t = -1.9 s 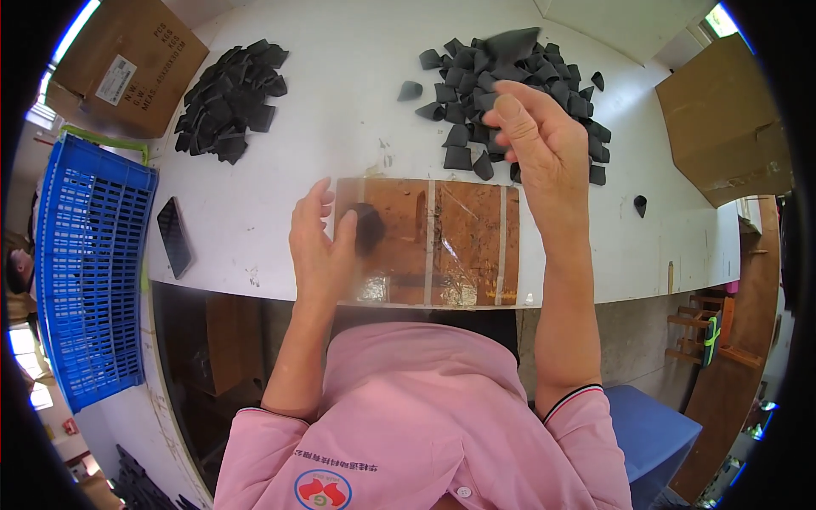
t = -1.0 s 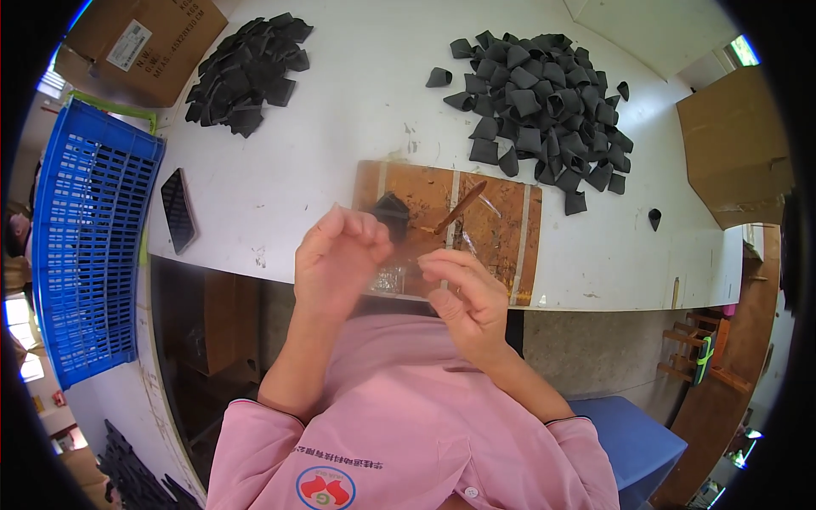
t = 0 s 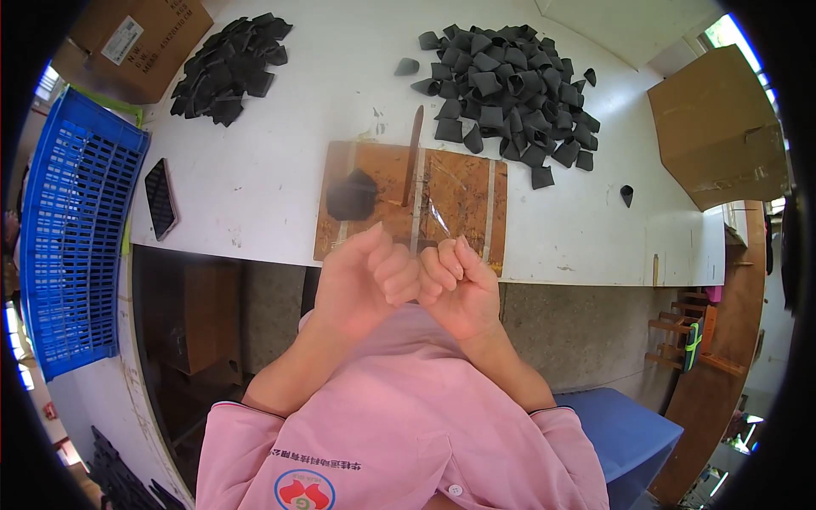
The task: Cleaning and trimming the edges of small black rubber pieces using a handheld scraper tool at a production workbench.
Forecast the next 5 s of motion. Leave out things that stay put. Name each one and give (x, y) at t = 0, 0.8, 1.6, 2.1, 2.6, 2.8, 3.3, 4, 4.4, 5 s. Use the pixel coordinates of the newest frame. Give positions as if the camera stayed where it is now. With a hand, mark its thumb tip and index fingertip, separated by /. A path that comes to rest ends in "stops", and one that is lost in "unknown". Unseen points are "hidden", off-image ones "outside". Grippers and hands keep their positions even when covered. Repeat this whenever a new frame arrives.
small black rubber piece: (353, 195) (353, 195) (353, 195) (353, 195) (353, 195) (353, 195) (349, 198) (395, 251) (448, 236) (497, 182)
left hand: (373, 221)/(365, 268) (373, 224)/(366, 263) (376, 237)/(379, 264) (383, 232)/(384, 254) (310, 215)/(306, 251) (281, 216)/(286, 248) (298, 211)/(312, 230) (307, 209)/(328, 225) (378, 237)/(392, 256) (496, 344)/(519, 321)
right hand: (466, 238)/(460, 276) (455, 264)/(450, 274) (410, 294)/(411, 279) (422, 274)/(416, 267) (380, 246)/(378, 240) (374, 245)/(374, 239) (357, 211)/(366, 189) (393, 258)/(402, 251) (452, 235)/(446, 239) (500, 182)/(498, 186)

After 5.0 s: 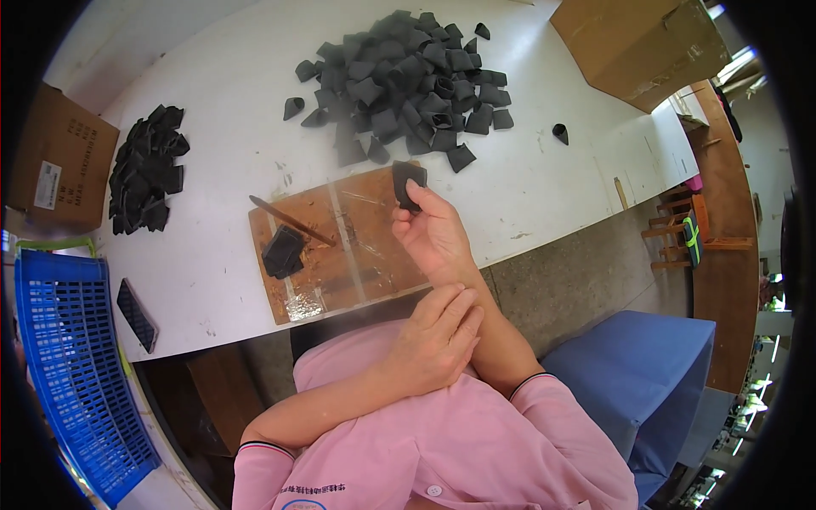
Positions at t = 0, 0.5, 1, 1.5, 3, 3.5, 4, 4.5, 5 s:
small black rubber piece: (409, 185) (422, 175) (431, 205) (369, 257) (359, 266) (362, 265) (352, 262) (317, 273) (283, 222)
left hand: (468, 340)/(479, 313) (467, 336)/(481, 311) (400, 291)/(403, 278) (380, 277)/(367, 271) (331, 265)/(361, 252) (361, 282)/(361, 285) (343, 275)/(332, 264) (300, 269)/(294, 259) (258, 224)/(265, 206)
right hand: (412, 183)/(413, 188) (430, 166)/(425, 172) (429, 218)/(430, 211) (392, 274)/(388, 253) (349, 355)/(345, 327) (382, 291)/(388, 276) (365, 266)/(366, 254) (330, 259)/(336, 277) (289, 191)/(305, 217)

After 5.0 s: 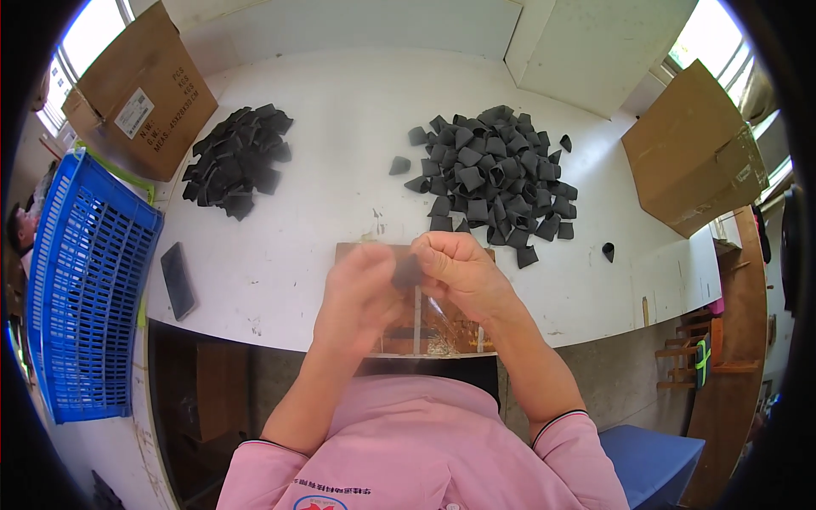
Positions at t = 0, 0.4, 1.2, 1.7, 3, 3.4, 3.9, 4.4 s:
small black rubber piece: (407, 272) (409, 265) (406, 255) (459, 262) hidden hidden hidden hidden
small black rubber piece: hidden hidden hidden hidden (364, 305) (423, 321) (415, 320) (410, 315)
left hand: (380, 264)/(389, 252) (395, 265)/(400, 242) (389, 263)/(394, 255) (392, 320)/(374, 284) (359, 288)/(358, 286) (392, 326)/(388, 314) (400, 330)/(400, 329) (401, 320)/(392, 310)
right hand: (421, 250)/(422, 273) (397, 289)/(421, 253) (414, 272)/(428, 266) (462, 283)/(462, 301) (409, 321)/(400, 332) (421, 310)/(410, 315) (419, 325)/(421, 322) (422, 320)/(422, 313)

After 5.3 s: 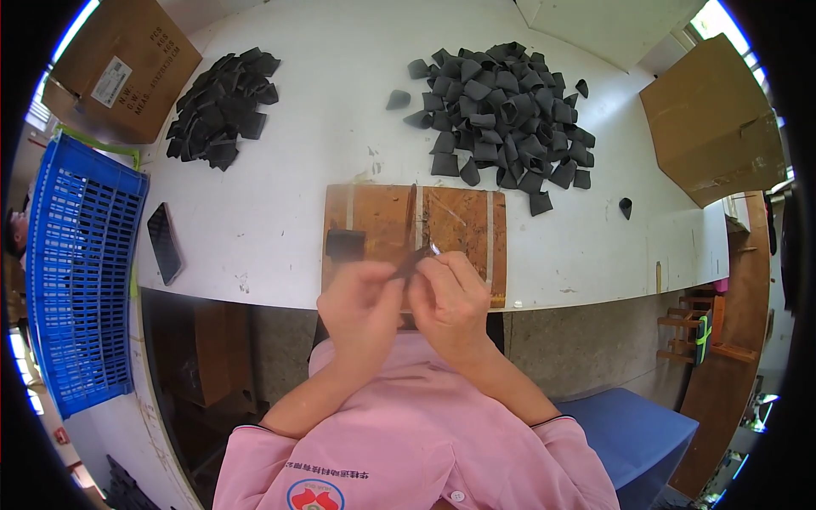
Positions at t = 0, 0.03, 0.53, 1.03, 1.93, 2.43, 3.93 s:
small black rubber piece: (411, 265) (410, 258) (407, 274) (404, 225) (384, 202) (391, 197) (472, 150)
left hand: (397, 282)/(387, 274) (398, 280)/(388, 272) (387, 271)/(382, 257) (375, 217)/(386, 197) (341, 200)/(347, 198) (373, 199)/(379, 184) (389, 247)/(386, 247)
right hand: (419, 271)/(421, 262) (420, 271)/(422, 261) (429, 260)/(418, 277) (423, 184)/(423, 219) (416, 218)/(427, 195) (422, 215)/(427, 209) (484, 159)/(483, 165)

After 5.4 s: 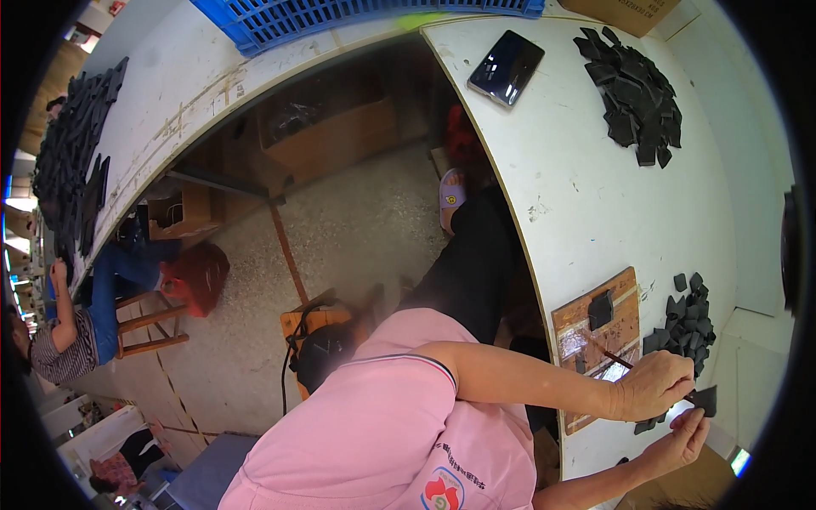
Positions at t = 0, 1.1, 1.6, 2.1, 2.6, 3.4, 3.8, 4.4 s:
small black rubber piece: (600, 310) hidden (619, 325) (597, 387) (584, 421) (616, 383) (627, 385) (670, 382)
left hand: (684, 387)/(676, 386) (610, 315)/(612, 298) (621, 308)/(613, 311) (612, 368)/(606, 370) (599, 409)/(598, 404) (625, 381)/(632, 368) (626, 370)/(636, 369) (681, 373)/(695, 358)
right hand: (703, 414)/(691, 416) (622, 375)/(617, 372) (600, 387)/(596, 384) (598, 395)/(599, 386) (596, 422)/(593, 408) (615, 387)/(621, 385) (642, 400)/(628, 403) (679, 387)/(671, 388)

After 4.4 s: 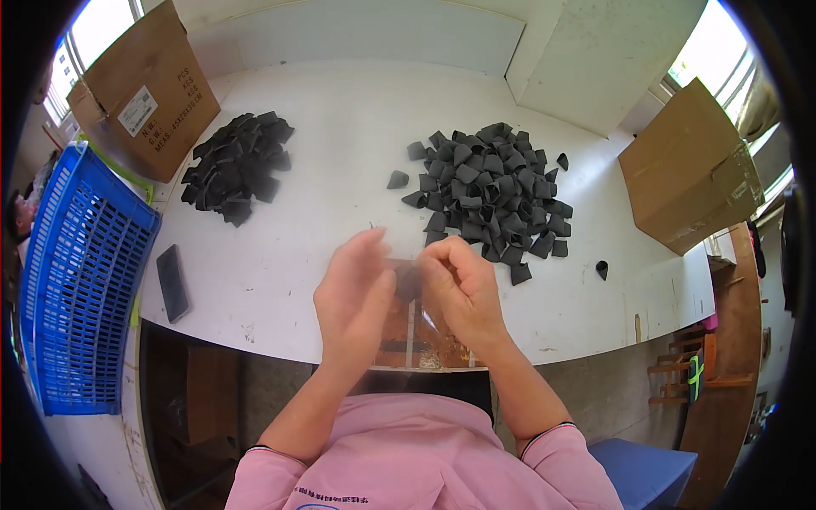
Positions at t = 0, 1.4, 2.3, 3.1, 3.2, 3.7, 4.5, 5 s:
pile of flat black rubber pieces: (237, 166) (237, 166) (237, 166) (237, 166) (237, 166) (239, 169) (261, 205) (273, 236)
left hand: (388, 271)/(385, 242) (422, 274)/(428, 262) (397, 272)/(407, 262) (304, 214)/(285, 194) (281, 204)/(255, 180) (250, 140)/(229, 120) (273, 163)/(253, 153) (281, 195)/(258, 184)
right hand: (421, 266)/(424, 274) (408, 282)/(427, 278) (413, 292)/(418, 277) (470, 199)/(482, 183) (453, 227)/(471, 203) (448, 248)/(460, 230) stops

